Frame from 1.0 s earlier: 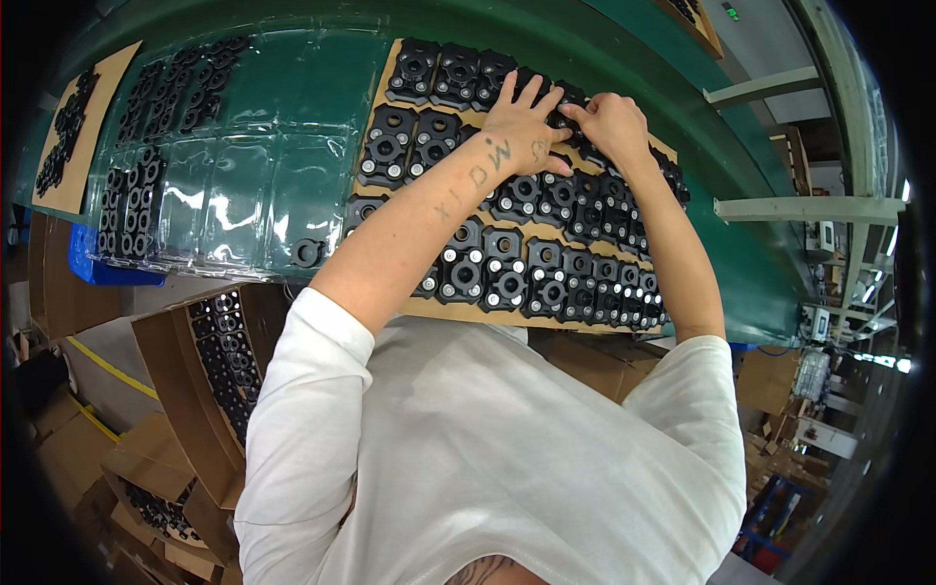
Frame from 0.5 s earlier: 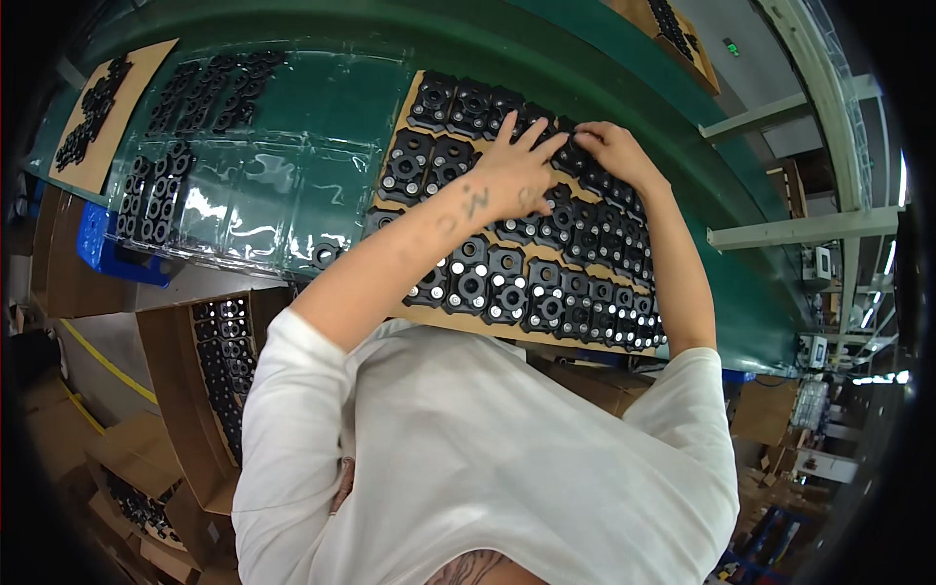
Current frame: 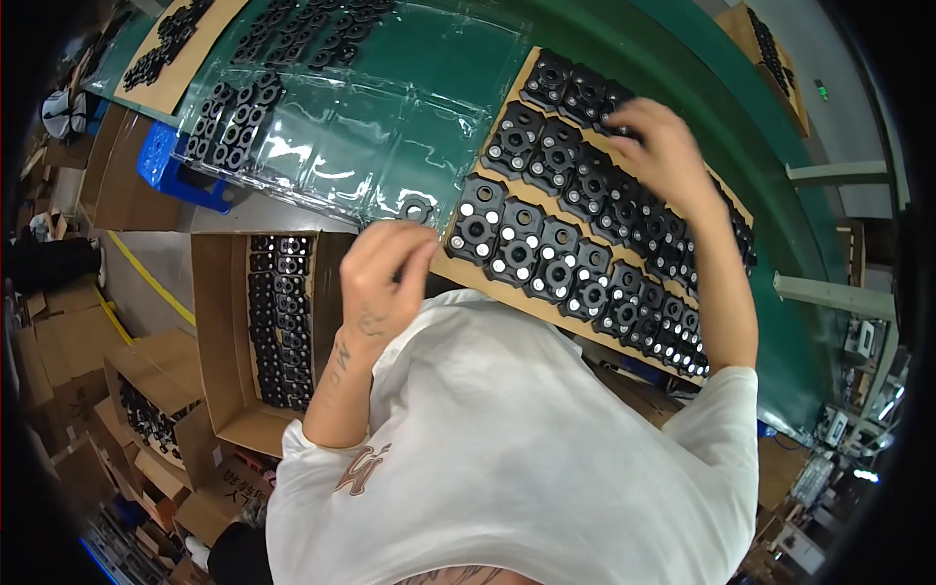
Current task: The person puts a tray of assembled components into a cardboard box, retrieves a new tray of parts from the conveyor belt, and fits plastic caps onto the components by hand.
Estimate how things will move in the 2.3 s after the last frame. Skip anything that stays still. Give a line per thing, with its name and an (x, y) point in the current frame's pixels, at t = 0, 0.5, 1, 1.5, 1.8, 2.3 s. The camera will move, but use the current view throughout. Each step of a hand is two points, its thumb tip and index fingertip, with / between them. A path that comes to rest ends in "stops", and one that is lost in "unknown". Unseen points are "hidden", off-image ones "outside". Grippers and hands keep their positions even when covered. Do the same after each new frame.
black plastic ring cap: (415, 209) (582, 185) (701, 180) (699, 172) (696, 174) (691, 174)
left hand: (428, 250)/(434, 241) (448, 216)/(457, 201) (669, 219)/(672, 193) (682, 224)/(683, 184) stops
right hand: (612, 150)/(610, 134) (445, 179)/(449, 170) (707, 189)/(706, 166) (703, 193)/(703, 170) (697, 188)/(698, 164) (699, 180)/(704, 175)

